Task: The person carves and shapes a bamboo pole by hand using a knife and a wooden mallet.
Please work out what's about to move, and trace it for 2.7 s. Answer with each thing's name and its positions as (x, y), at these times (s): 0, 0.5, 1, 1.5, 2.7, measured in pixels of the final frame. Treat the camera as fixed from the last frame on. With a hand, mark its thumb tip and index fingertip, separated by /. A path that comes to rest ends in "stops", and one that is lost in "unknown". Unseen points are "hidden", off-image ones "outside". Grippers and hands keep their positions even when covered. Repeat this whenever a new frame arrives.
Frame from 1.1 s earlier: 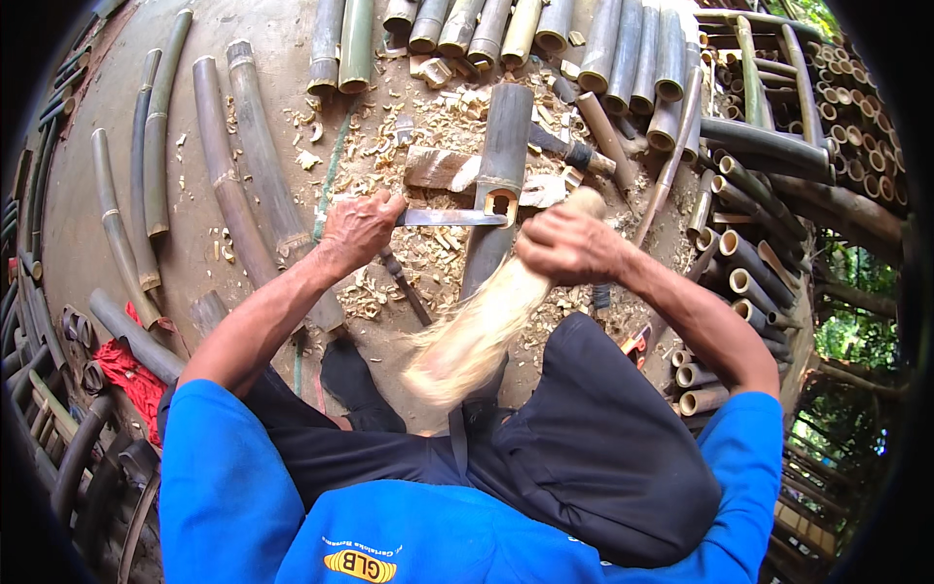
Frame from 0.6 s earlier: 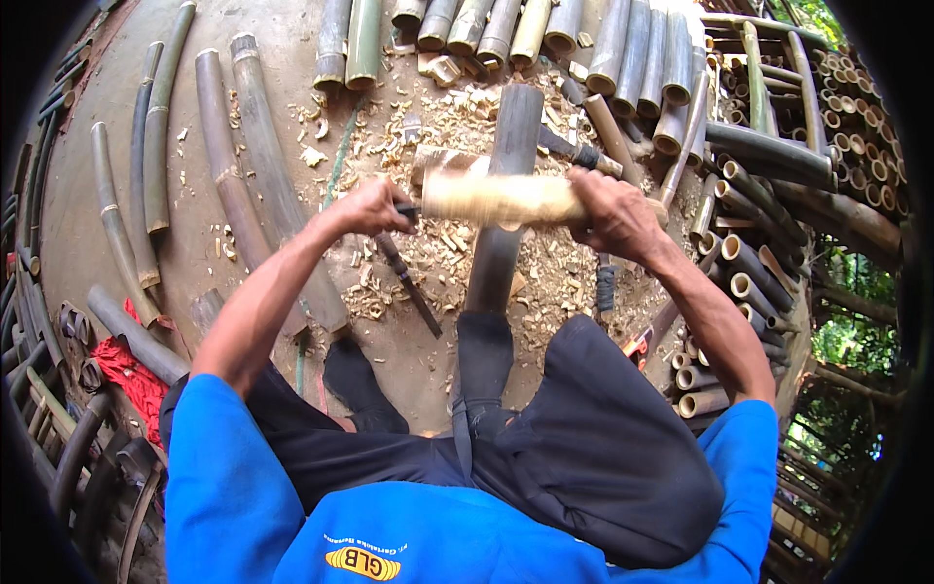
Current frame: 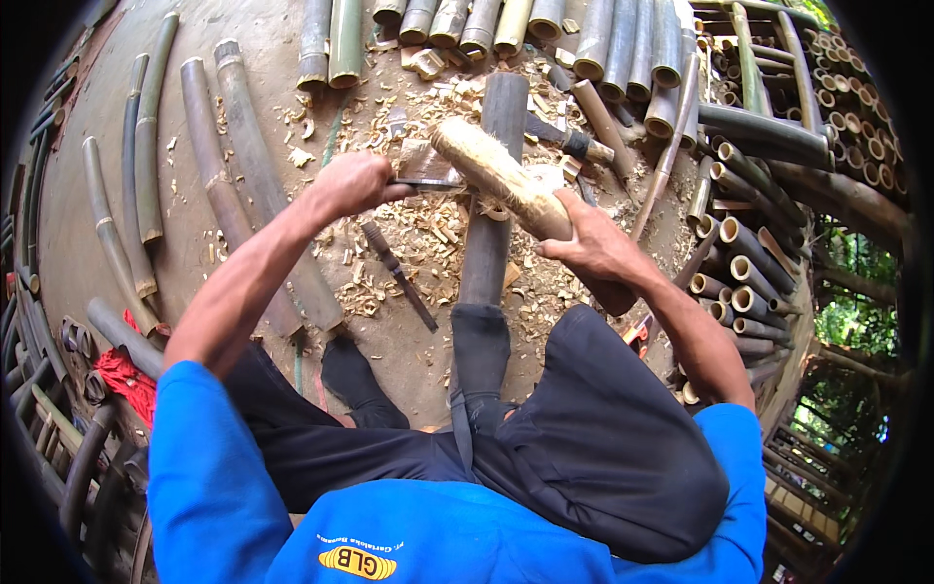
steel carving knife: (428, 184) (472, 179) (480, 177) (465, 177) (442, 214)
wooden club mallet: (531, 207) (616, 205) (666, 224) (595, 257) (540, 227)
left hand: (407, 197)/(371, 195) (448, 190)/(411, 188) (446, 186)/(403, 181) (439, 185)/(404, 175) (401, 208)/(401, 206)
right hand: (546, 245)/(555, 202) (599, 258)/(618, 219) (602, 283)/(628, 245) (592, 292)/(602, 254) (570, 242)/(565, 214)

